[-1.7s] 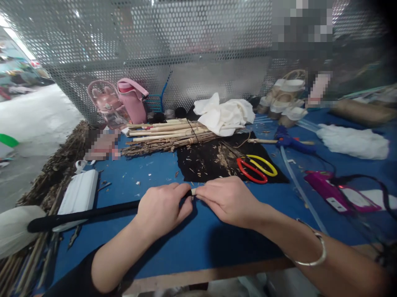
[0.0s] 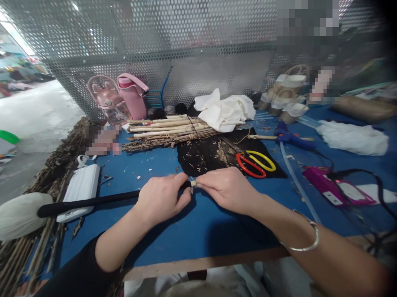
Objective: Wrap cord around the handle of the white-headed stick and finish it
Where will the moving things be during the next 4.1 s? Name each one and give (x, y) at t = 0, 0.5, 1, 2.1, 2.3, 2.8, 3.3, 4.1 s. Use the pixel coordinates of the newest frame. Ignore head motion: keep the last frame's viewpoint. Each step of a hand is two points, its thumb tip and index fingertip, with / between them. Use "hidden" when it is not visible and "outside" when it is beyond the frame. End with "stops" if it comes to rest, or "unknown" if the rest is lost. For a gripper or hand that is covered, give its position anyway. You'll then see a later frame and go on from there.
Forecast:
black cord: (192, 187) (234, 208) (239, 218) (235, 213) (234, 212) (190, 188) (192, 187) (240, 218)
left hand: (188, 188)/(184, 187) (191, 199)/(186, 196) (187, 190)/(187, 184) (189, 196)/(185, 192) (189, 194)/(194, 180) (185, 184)/(184, 181) (189, 195)/(185, 191) (186, 189)/(185, 185)
right hand: (200, 185)/(197, 190) (193, 186)/(193, 192) (190, 194)/(195, 203) (196, 181)/(194, 184) (194, 178)/(190, 182) (192, 193)/(193, 202) (196, 184)/(193, 186) (190, 194)/(198, 202)

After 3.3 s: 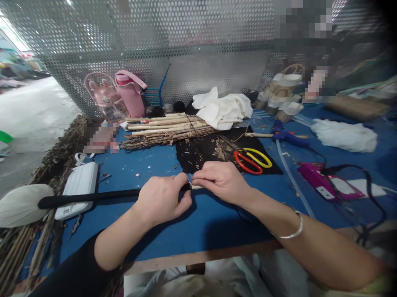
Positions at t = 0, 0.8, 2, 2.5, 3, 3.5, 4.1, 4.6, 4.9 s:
black cord: (191, 183) (238, 212) (193, 183) (189, 183) (224, 206) (223, 209) (190, 182) (193, 182) (193, 185)
left hand: (188, 191)/(184, 187) (185, 184)/(184, 181) (187, 189)/(189, 182) (186, 181)/(185, 179) (191, 193)/(188, 181) (186, 185)/(186, 180) (186, 182)/(185, 180) (190, 190)/(191, 177) (189, 186)/(187, 182)
right hand: (195, 180)/(192, 182) (189, 190)/(197, 198) (190, 181)/(187, 185) (194, 188)/(191, 192) (193, 180)/(192, 183) (190, 184)/(187, 188) (195, 185)/(192, 190) (193, 175)/(188, 179) (190, 188)/(191, 195)

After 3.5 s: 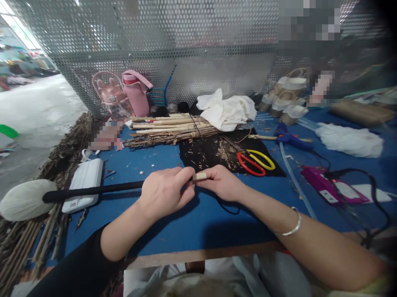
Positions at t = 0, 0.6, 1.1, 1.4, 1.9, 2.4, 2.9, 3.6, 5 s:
black cord: (226, 208) (194, 181) (197, 181) (196, 184) (195, 183) (198, 182) (222, 205) (198, 182) (197, 182)
left hand: (190, 183)/(190, 179) (190, 181)/(188, 179) (194, 189)/(195, 176) (193, 184)/(191, 181) (192, 181)/(190, 177) (194, 191)/(189, 186) (190, 183)/(190, 177) (191, 188)/(187, 185) (191, 188)/(188, 188)
right hand: (194, 183)/(190, 187) (199, 184)/(195, 189) (197, 174)/(192, 178) (194, 186)/(195, 193) (197, 189)/(200, 197) (198, 175)/(195, 179) (192, 185)/(192, 192) (201, 180)/(202, 189) (202, 183)/(197, 184)

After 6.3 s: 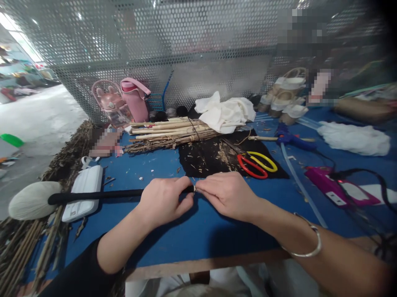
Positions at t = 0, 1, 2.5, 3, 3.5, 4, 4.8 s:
white-headed stick with black-wrapped handle: (109, 195) (103, 194) (106, 194) (107, 196) (101, 197) (108, 194) (105, 195)
left hand: (190, 194)/(187, 190) (189, 187)/(189, 181) (189, 189)/(188, 186) (193, 197)/(190, 190) (191, 185)/(190, 178) (191, 190)/(192, 185) (191, 190)/(193, 183)
right hand: (200, 189)/(199, 193) (193, 196)/(198, 208) (199, 195)/(202, 202) (195, 182)/(192, 185) (190, 190)/(189, 198) (200, 188)/(197, 193) (193, 196)/(199, 206)

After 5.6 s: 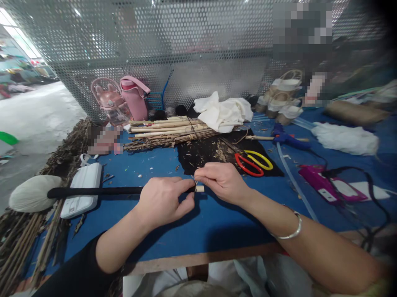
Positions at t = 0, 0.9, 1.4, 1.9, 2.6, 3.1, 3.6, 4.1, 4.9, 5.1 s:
white-headed stick with black-wrapped handle: (109, 191) (106, 198) (109, 196) (103, 196) (107, 194) (110, 192) (113, 186) (112, 188) stops
black cord: (195, 183) (211, 135) (241, 74) (219, 170) (205, 190) (197, 185) (218, 176) (195, 181) (195, 187) (211, 176)
left hand: (191, 194)/(192, 188) (196, 206)/(195, 201) (196, 206)/(195, 202) (196, 203)/(194, 201) (194, 199)/(189, 191) (192, 192)/(198, 180) (189, 181)/(189, 173) (191, 187)/(190, 184) (190, 186)/(192, 179) (188, 185)/(190, 177)
right hand: (197, 178)/(194, 181) (201, 43)/(203, 59) unknown

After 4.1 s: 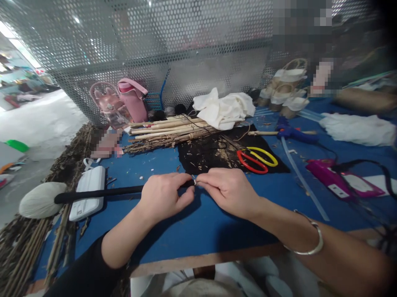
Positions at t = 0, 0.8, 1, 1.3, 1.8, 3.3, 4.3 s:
white-headed stick with black-wrapped handle: (112, 192) (110, 193) (109, 192) (112, 194) (107, 197) (106, 192) (103, 194)
black cord: (195, 182) (195, 188) (211, 176) (196, 186) (196, 184) (194, 181) (196, 181)
left hand: (191, 188)/(191, 184) (190, 187)/(192, 179) (188, 186)/(190, 178) (192, 193)/(192, 189) (194, 191)/(198, 178) (190, 182)/(191, 176) (190, 183)/(192, 175)
right hand: (201, 183)/(197, 187) (194, 196)/(203, 209) (195, 196)/(195, 202) (199, 184)/(195, 187) (194, 183)/(190, 187) (196, 188)/(195, 193) (193, 188)/(198, 198)

